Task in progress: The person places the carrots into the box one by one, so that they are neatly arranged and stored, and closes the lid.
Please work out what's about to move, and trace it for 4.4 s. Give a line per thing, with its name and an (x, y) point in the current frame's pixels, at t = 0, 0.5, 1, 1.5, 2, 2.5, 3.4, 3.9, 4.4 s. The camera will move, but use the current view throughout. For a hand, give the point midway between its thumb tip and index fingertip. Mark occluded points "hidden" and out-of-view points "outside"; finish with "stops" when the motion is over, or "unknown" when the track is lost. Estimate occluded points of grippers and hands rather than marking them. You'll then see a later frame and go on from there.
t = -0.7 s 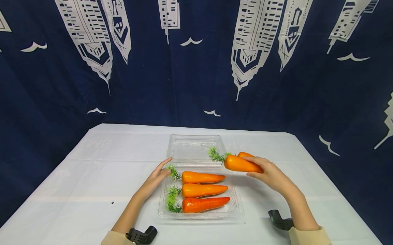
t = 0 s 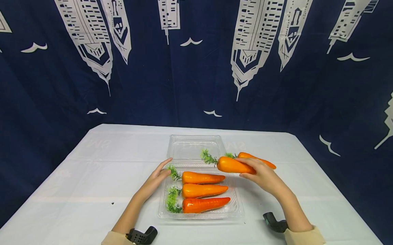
orange carrot with green leaves: (234, 166) (226, 168) (218, 172) (212, 175) (207, 178) (204, 180) stops
right hand: (242, 168) (234, 169) (225, 173) (220, 175) (217, 178) (216, 179) stops

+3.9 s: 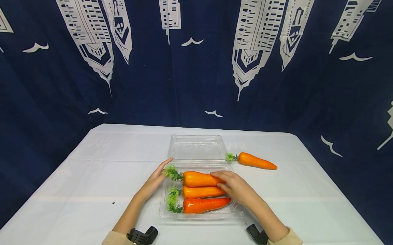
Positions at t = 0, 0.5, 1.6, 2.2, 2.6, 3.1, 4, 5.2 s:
right hand: (218, 180) (218, 181) (226, 175) (241, 164) (257, 158) (266, 156) (269, 159) (269, 165)

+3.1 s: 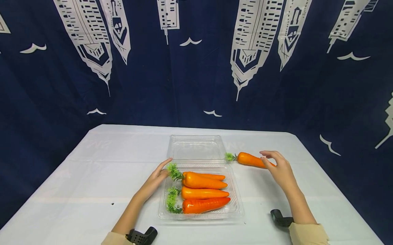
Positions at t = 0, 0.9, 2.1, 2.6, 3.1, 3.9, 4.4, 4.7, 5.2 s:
right hand: (265, 155) (268, 159) (268, 165) (265, 167) (261, 168) (258, 167) (261, 167) (263, 166) (268, 163)

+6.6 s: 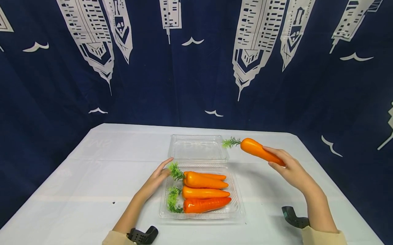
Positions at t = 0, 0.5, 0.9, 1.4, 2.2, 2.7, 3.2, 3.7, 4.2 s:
orange carrot with green leaves: (260, 151) (253, 152) (247, 154) (239, 158) (225, 167) (218, 176) (209, 185) (206, 191) (206, 193)
right hand: (270, 155) (263, 156) (258, 158) (251, 162) (237, 170) (229, 177) (221, 185) (218, 191) (218, 191)

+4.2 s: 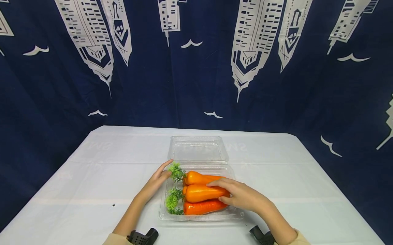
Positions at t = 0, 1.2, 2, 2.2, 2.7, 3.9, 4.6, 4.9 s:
right hand: (217, 192) (218, 194) (223, 181) (225, 177) (229, 170) (233, 165) stops

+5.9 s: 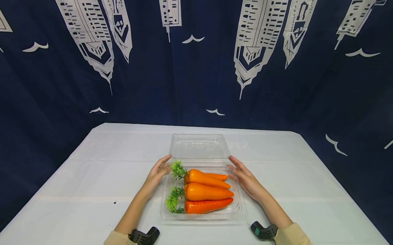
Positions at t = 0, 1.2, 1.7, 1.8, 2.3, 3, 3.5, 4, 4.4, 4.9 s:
clear plastic box's hinged lid: (199, 146) (200, 138) (201, 135) (201, 134) (203, 137) (204, 146) (204, 158) (204, 171) (203, 180) (203, 187)
left hand: (175, 162) (173, 160) (172, 159) (172, 159) (174, 160) (170, 159) (169, 154) (172, 157) (173, 166) (173, 172)
right hand: (235, 162) (238, 161) (239, 161) (239, 162) (238, 162) (242, 163) (247, 158) (243, 163) (242, 172) (241, 177)

